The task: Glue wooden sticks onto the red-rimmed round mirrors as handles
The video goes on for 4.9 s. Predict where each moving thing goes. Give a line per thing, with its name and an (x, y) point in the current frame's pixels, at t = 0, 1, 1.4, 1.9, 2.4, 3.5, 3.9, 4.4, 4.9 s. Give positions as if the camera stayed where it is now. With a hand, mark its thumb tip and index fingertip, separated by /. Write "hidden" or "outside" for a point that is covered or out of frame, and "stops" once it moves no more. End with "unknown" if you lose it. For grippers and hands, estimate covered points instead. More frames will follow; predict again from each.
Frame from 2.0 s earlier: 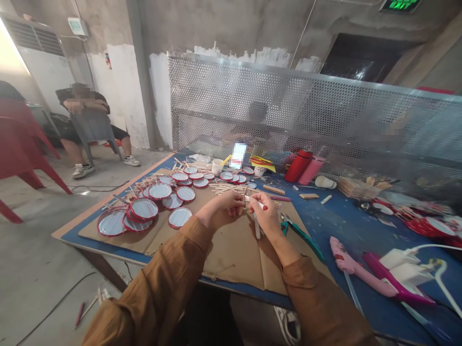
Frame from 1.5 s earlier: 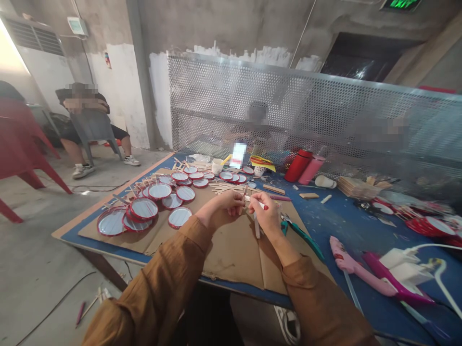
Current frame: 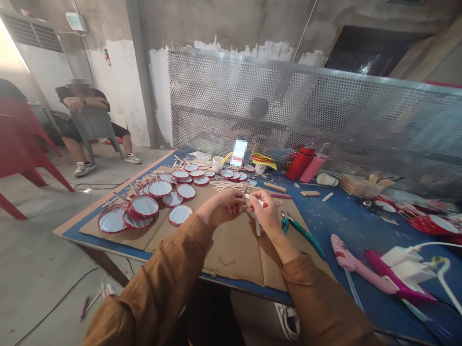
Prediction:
white marker with red end: (258, 201) (260, 200) (257, 201) (257, 201) (259, 201) (258, 201) (276, 204) hidden hidden
white pen: (258, 225) (258, 225) (258, 225) (258, 225) (258, 225) (258, 225) (258, 225) (258, 225) (246, 216)
right hand: (250, 195)/(251, 198) (254, 195)/(254, 198) (252, 195)/(252, 199) (251, 196)/(252, 199) (253, 195)/(253, 198) (251, 194)/(250, 198) (276, 205)/(269, 200) (269, 211)/(258, 211) (257, 215)/(252, 214)

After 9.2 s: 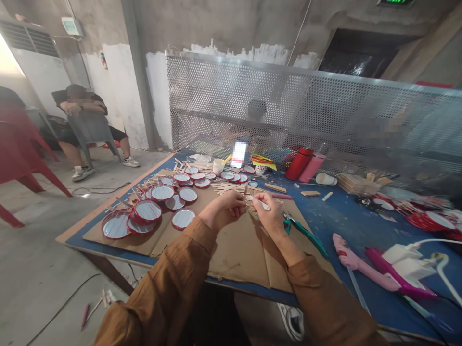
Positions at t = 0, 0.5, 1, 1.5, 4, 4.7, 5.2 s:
right hand: (254, 199)/(253, 200) (252, 199)/(252, 200) (254, 198)/(253, 201) (252, 199)/(252, 201) (263, 201)/(261, 203) (254, 202)/(253, 204) (253, 201)/(252, 203)

